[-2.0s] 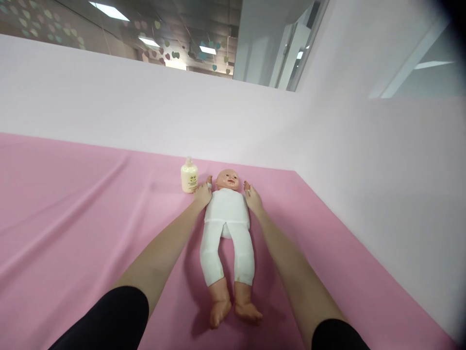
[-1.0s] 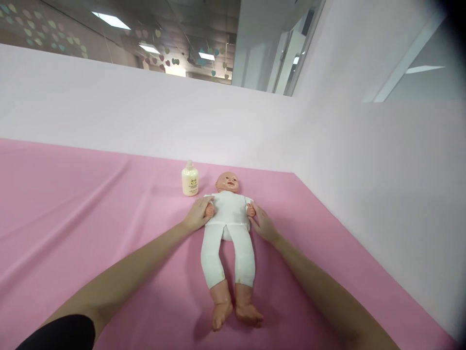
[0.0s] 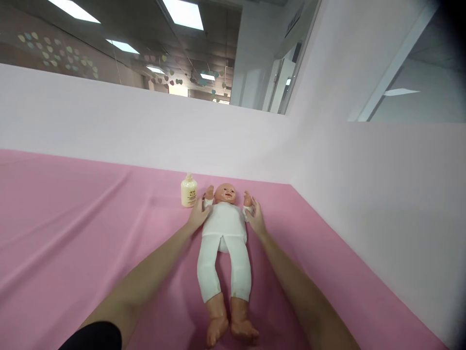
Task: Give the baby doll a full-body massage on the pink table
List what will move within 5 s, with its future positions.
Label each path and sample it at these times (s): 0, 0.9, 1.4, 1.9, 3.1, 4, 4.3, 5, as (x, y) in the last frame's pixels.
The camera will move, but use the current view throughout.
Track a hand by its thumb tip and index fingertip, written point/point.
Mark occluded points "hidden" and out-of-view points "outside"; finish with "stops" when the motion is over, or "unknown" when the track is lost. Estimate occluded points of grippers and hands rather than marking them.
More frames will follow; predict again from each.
right hand: (246, 209)/(252, 198) (248, 206)/(252, 197) (247, 206)/(248, 201) (247, 225)/(246, 215) (255, 239)/(264, 228) (251, 249)/(242, 264) (245, 233)/(238, 249) (259, 264)/(239, 280)

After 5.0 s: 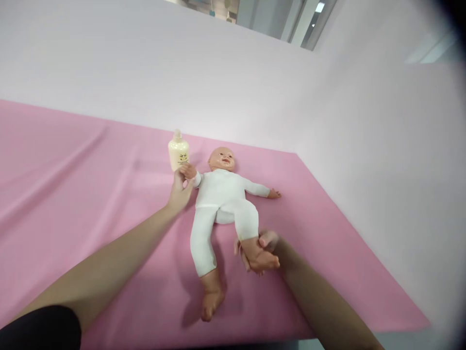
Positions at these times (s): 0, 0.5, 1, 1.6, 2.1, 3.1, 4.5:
left hand: (196, 180)/(189, 169) (180, 171)/(177, 170) (209, 196)/(216, 186) (203, 185)/(200, 171) (177, 170)/(174, 166) (207, 194)/(214, 187) (208, 194)/(216, 188)
right hand: (259, 243)/(235, 254) (268, 289)/(235, 281) (268, 216)/(250, 225) (255, 226)/(237, 232) (269, 287)/(235, 282) (245, 211)/(239, 215) (251, 212)/(239, 220)

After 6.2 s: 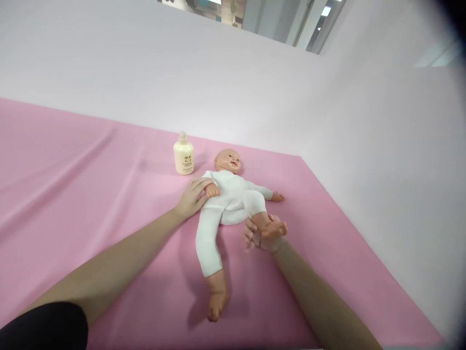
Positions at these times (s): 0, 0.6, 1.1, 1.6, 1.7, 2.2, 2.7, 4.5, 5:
left hand: (209, 193)/(214, 182) (205, 186)/(205, 175) (179, 172)/(179, 171) (203, 183)/(198, 172) (209, 191)/(207, 179) (213, 195)/(213, 185) (206, 187)/(203, 177) (205, 187)/(205, 178) (182, 171)/(180, 172)
right hand: (266, 212)/(255, 226) (259, 222)/(245, 235) (258, 279)/(246, 279) unknown

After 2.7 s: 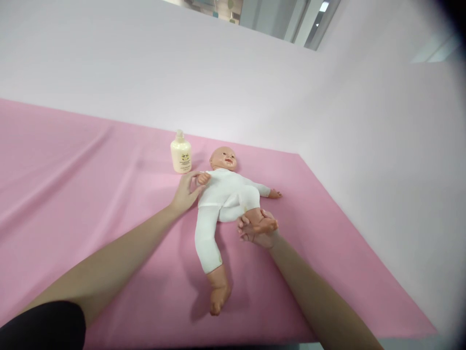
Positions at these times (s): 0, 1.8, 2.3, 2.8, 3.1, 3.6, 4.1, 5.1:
left hand: (203, 185)/(201, 175) (203, 185)/(203, 176) (180, 170)/(178, 171) (200, 181)/(195, 170) (209, 194)/(212, 185) (208, 195)/(215, 188) (207, 190)/(209, 181) (205, 189)/(211, 180)
right hand: (261, 210)/(249, 223) (260, 207)/(249, 220) (257, 268)/(239, 273) unknown

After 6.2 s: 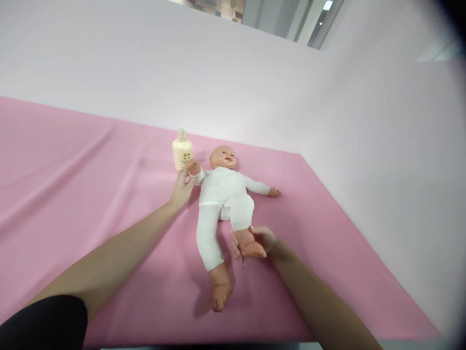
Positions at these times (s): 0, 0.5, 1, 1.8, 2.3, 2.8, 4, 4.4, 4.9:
left hand: (197, 177)/(195, 168) (182, 169)/(181, 167) (202, 184)/(205, 173) (205, 186)/(209, 176) (175, 167)/(178, 167) (206, 186)/(204, 174) (174, 172)/(176, 167) (178, 179)/(187, 175) (200, 205)/(208, 208)
right hand: (249, 228)/(236, 248) (254, 271)/(244, 274) (260, 224)/(250, 243) (249, 211)/(238, 228) (243, 256)/(237, 267) (266, 225)/(249, 237) (248, 259)/(238, 255) (251, 229)/(230, 247) (241, 246)/(230, 235)

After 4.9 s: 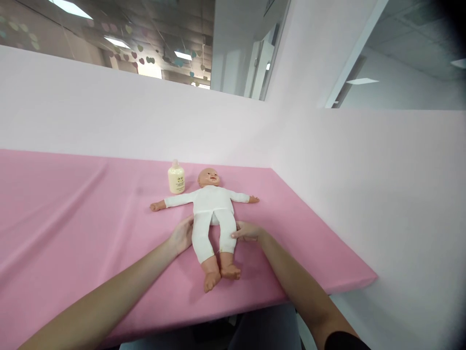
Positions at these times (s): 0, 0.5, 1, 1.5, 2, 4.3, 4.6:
left hand: (197, 214)/(204, 216) (213, 248)/(223, 249) (207, 264)/(221, 261) (207, 267)/(219, 263) (198, 254)/(210, 263) (199, 223)/(200, 239) (202, 217)/(207, 236)
right hand: (232, 237)/(223, 235) (247, 204)/(243, 203) (253, 194)/(248, 195) (250, 193)/(247, 191) unknown

